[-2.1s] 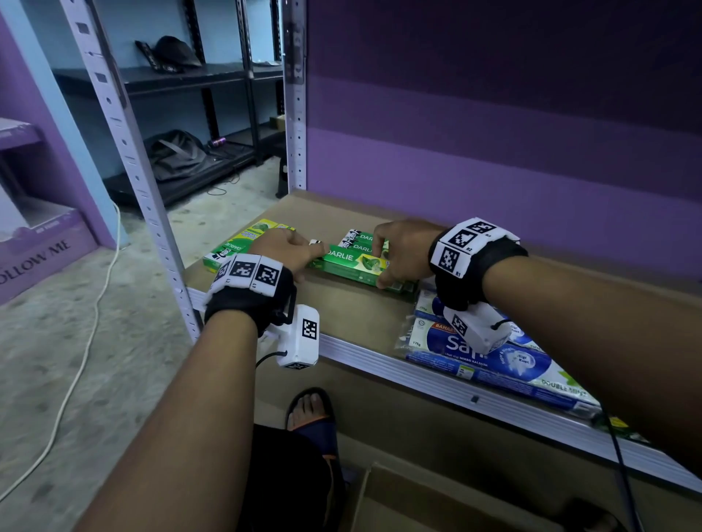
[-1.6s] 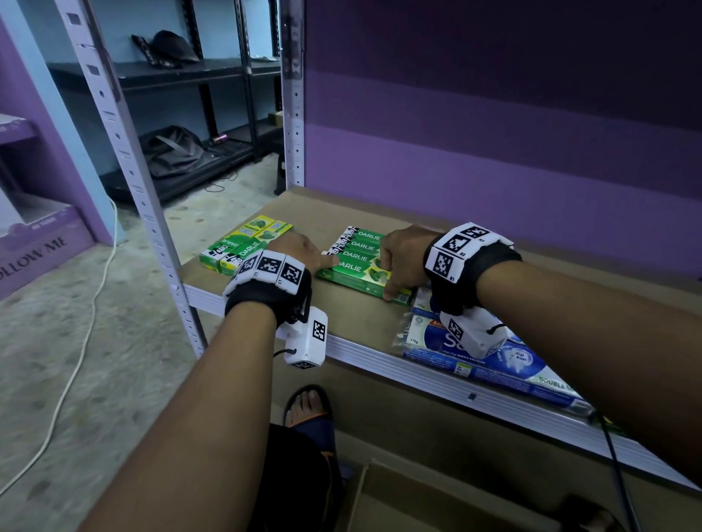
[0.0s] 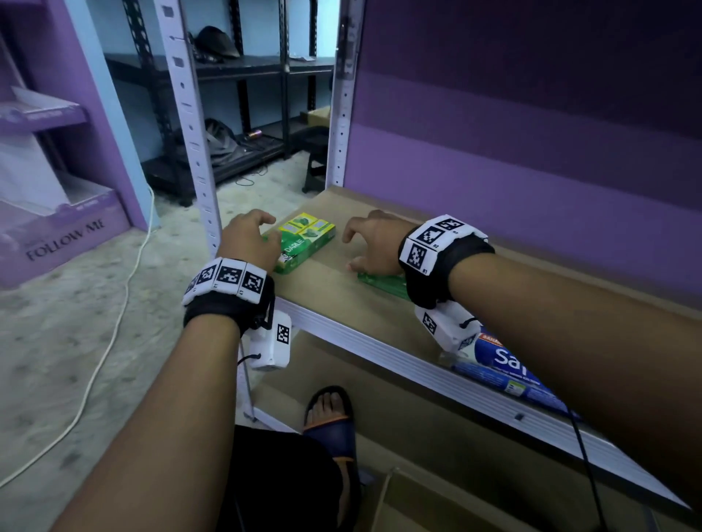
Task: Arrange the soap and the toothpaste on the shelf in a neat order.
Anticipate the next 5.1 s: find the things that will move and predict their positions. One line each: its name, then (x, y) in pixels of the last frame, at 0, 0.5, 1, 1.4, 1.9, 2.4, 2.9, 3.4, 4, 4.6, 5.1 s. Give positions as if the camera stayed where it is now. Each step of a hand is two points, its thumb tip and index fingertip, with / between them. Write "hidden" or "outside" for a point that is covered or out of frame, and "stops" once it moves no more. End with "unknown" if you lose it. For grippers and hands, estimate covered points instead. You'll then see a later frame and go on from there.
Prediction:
green Darlie toothpaste box: (305, 243) (298, 248) (312, 271) (317, 253) (343, 244) (398, 291) stops
green Darlie toothpaste box: (290, 230) (281, 231) (286, 234) (291, 232) (304, 224) (322, 221) (346, 222) (385, 275) (386, 322) (386, 313) (386, 320)
left hand: (274, 229)/(274, 218) (264, 240)/(268, 231) (266, 241)/(267, 231) (284, 250)/(275, 234) (297, 236)/(290, 221) (311, 234)/(308, 220) (321, 238)/(327, 213) (338, 283)/(363, 248) (343, 319)/(369, 283) (351, 311)/(360, 279) (350, 302)/(357, 286)
right hand: (346, 266)/(347, 238) (315, 265)/(302, 241) (324, 277)/(303, 255) (335, 262)/(319, 239) (338, 237)/(354, 227) (378, 294)/(398, 278) (390, 273)/(417, 236) (418, 306)/(417, 266) (418, 354)/(434, 333) (425, 346)/(420, 314) (427, 333)/(421, 319)

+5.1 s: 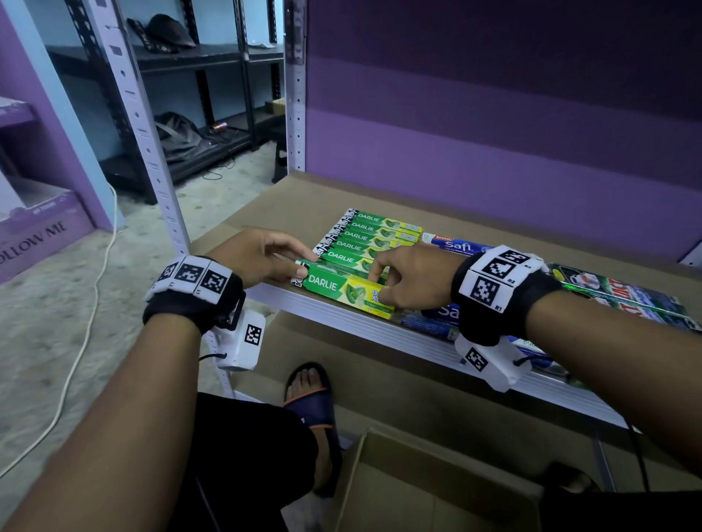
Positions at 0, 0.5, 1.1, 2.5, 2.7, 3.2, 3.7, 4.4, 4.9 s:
left hand: (308, 273)/(314, 259) (313, 263)/(311, 256) (314, 263)/(310, 259) (311, 267)/(304, 259) (311, 267)/(304, 260) (338, 230)/(323, 229) (457, 245)/(446, 235) (537, 307)/(517, 298) (503, 269)/(484, 273)
right hand: (377, 294)/(373, 283) (388, 282)/(368, 279) (394, 231)/(392, 227) (386, 232)/(393, 228) (387, 236)/(390, 228) (411, 241)/(407, 230) (571, 285)/(554, 271) (636, 328)/(616, 311) (546, 267)/(533, 268)

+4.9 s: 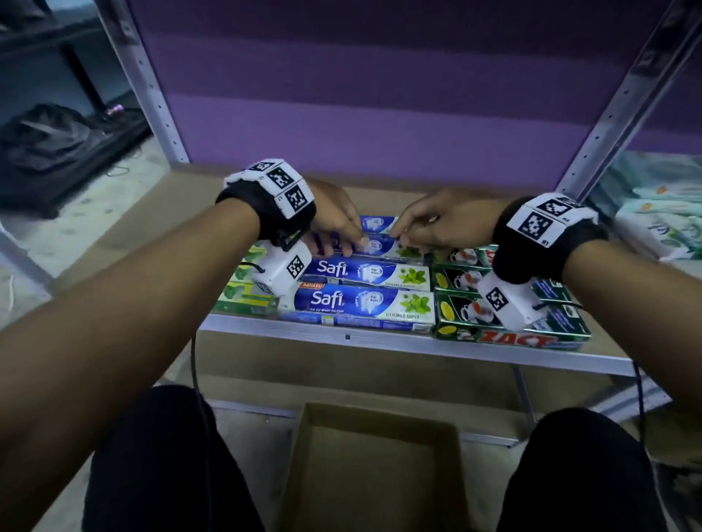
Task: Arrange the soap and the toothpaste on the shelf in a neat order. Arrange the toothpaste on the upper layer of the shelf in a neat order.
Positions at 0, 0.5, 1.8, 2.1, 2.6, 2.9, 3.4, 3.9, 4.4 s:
right hand: (402, 237)/(394, 238) (414, 223)/(414, 231) unknown

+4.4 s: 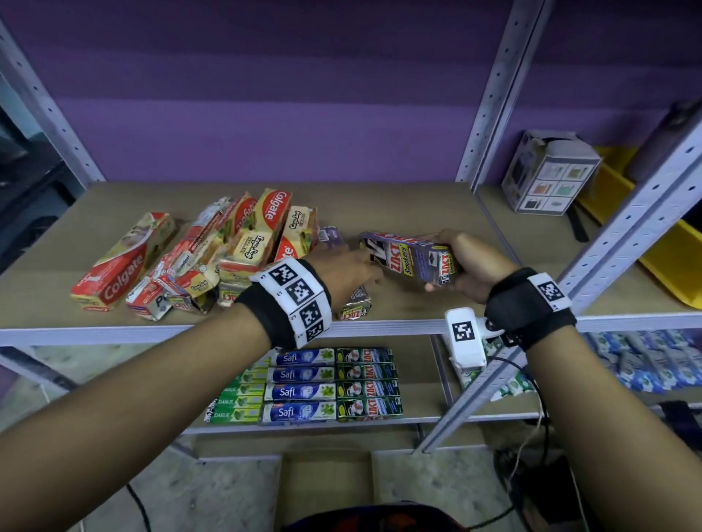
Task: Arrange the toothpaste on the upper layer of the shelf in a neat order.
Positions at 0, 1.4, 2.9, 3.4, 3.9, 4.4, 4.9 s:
purple Zact toothpaste box: (408, 258) (405, 248) (370, 222) (358, 204) stops
purple Zact toothpaste box: (344, 274) (342, 205) (312, 149) (319, 117) (362, 124) (360, 133) (370, 140)
left hand: (339, 289)/(379, 279) (333, 203)/(340, 174) (285, 163)/(281, 135) (290, 156)/(281, 127) (312, 214)/(319, 168) (358, 158)/(358, 142) (348, 143)/(334, 143)
right hand: (429, 239)/(413, 242) (425, 268)/(433, 244) (388, 227)/(375, 222) (383, 174)/(374, 199) (417, 140)/(414, 137) (393, 150)/(390, 118) (371, 234)/(381, 174)

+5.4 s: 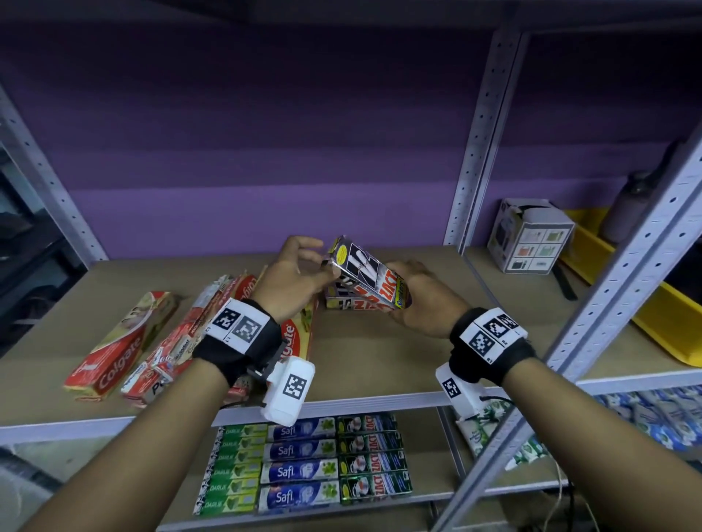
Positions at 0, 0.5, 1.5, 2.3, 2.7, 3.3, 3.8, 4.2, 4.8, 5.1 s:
purple Zact toothpaste box: (367, 273) (362, 317) (359, 305) (392, 301) stops
red and blue Pepsodent toothpaste box: (192, 327) (192, 327) (192, 327) (192, 327) (192, 327) (188, 326) (154, 311) (95, 319) (105, 320) (102, 322)
red and gold Colgate toothpaste box: (258, 324) (258, 324) (258, 324) (258, 324) (258, 324) (248, 327) (180, 308) (68, 327) (16, 345) outside
left hand: (339, 265)/(323, 245) (312, 319)/(319, 303) (313, 303)/(310, 303) (177, 297)/(183, 294) (179, 316)/(172, 315) (197, 331)/(196, 302) (144, 318)/(149, 291) (86, 324)/(93, 301) (101, 326)/(111, 309) (102, 325)/(105, 307)
right hand: (388, 312)/(380, 273) (392, 329)/(370, 298) (389, 314)/(383, 283) (301, 289)/(301, 277) (225, 305)/(250, 278) (236, 309)/(242, 290) (200, 286)/(202, 268) (120, 304)/(137, 287) (114, 328)/(128, 311) (147, 316)/(151, 315)

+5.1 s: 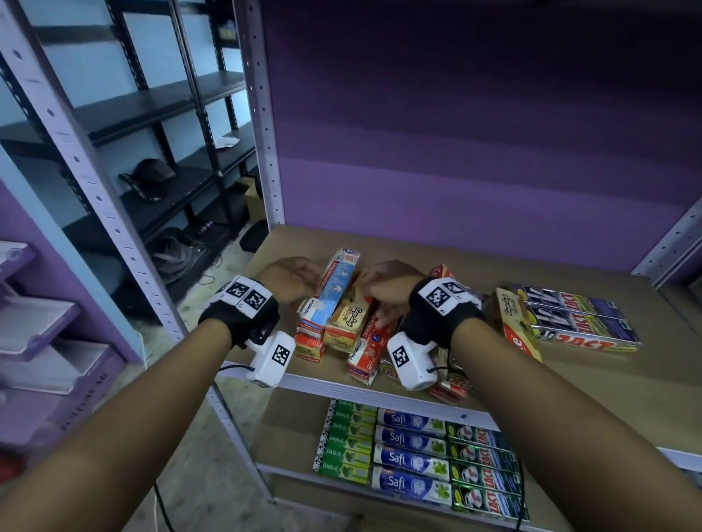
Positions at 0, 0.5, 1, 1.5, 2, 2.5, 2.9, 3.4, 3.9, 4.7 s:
red and gold Colgate toothpaste box: (437, 329) (437, 329) (426, 326) (388, 297) (356, 295) (377, 288) stops
purple Zact toothpaste box: (469, 378) (469, 378) (469, 378) (469, 378) (469, 378) (469, 378) (469, 378) (473, 351) (505, 299) (524, 305)
left hand: (323, 293)/(324, 276) (368, 294)/(370, 284) (355, 294)/(361, 283) (332, 288)/(330, 266) (324, 291)/(323, 277) (365, 277)/(371, 271) (403, 310)/(407, 301) (397, 322)/(401, 321) (420, 325)/(409, 313) (428, 348)/(402, 333)
right hand: (365, 294)/(362, 293) (435, 275)/(436, 266) (411, 306)/(424, 268) (386, 274)/(393, 254) (361, 278)/(371, 271) (435, 278)/(417, 274) (483, 332)/(452, 318) (485, 388)/(438, 360) (503, 323)/(490, 277) (544, 303)/(542, 262)

